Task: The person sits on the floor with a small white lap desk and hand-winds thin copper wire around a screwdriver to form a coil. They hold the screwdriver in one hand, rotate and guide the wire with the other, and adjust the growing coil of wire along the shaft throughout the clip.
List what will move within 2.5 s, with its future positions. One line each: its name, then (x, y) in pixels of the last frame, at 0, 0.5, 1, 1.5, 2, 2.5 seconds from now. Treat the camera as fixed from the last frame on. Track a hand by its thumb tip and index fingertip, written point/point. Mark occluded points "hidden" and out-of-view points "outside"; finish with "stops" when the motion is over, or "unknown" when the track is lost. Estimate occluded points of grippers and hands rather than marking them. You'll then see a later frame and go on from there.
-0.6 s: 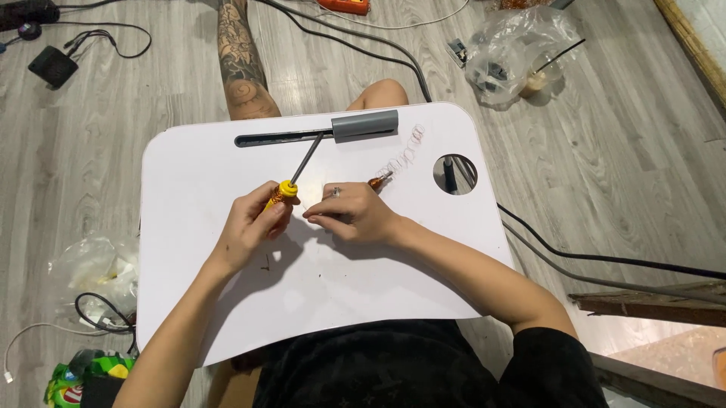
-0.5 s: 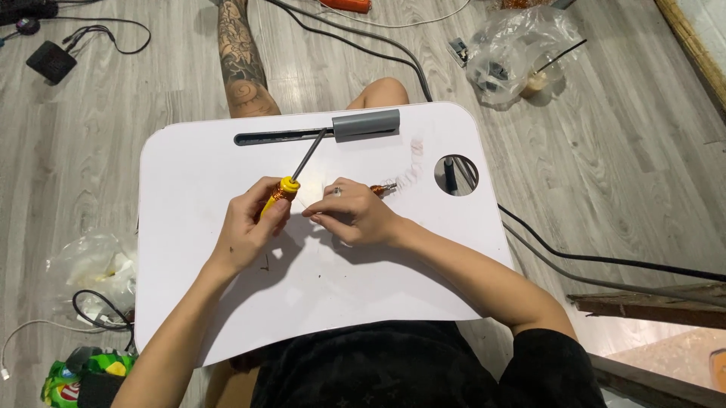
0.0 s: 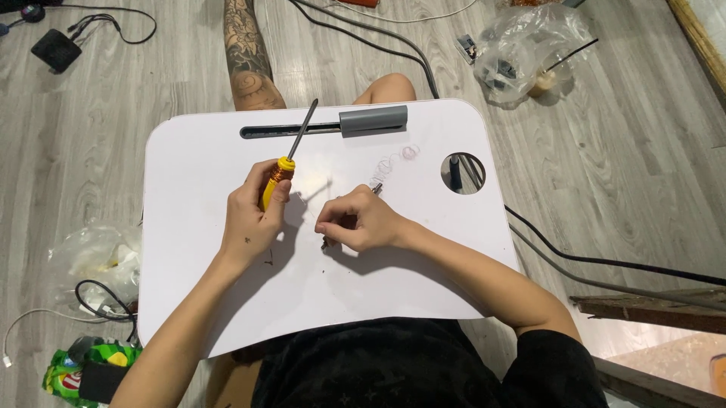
yellow-handled screwdriver: (285, 167) (292, 180) (295, 182) (306, 211) (317, 236) (284, 179)
copper-wound motor armature: (351, 218) (323, 208) (318, 232) (333, 253) stops
thin curly copper wire: (387, 168) (304, 156) (236, 184) (261, 250) (284, 310) (282, 303)
left hand: (289, 177)/(291, 162) (293, 193)/(275, 173) (292, 186)/(271, 190) (294, 201)/(278, 205) (295, 217)/(291, 239) (280, 185)/(284, 207)
right hand: (320, 228)/(322, 238) (319, 211)/(307, 216) (320, 217)/(308, 215) (328, 207)/(326, 207) (333, 202)/(333, 201) (327, 198)/(328, 200)

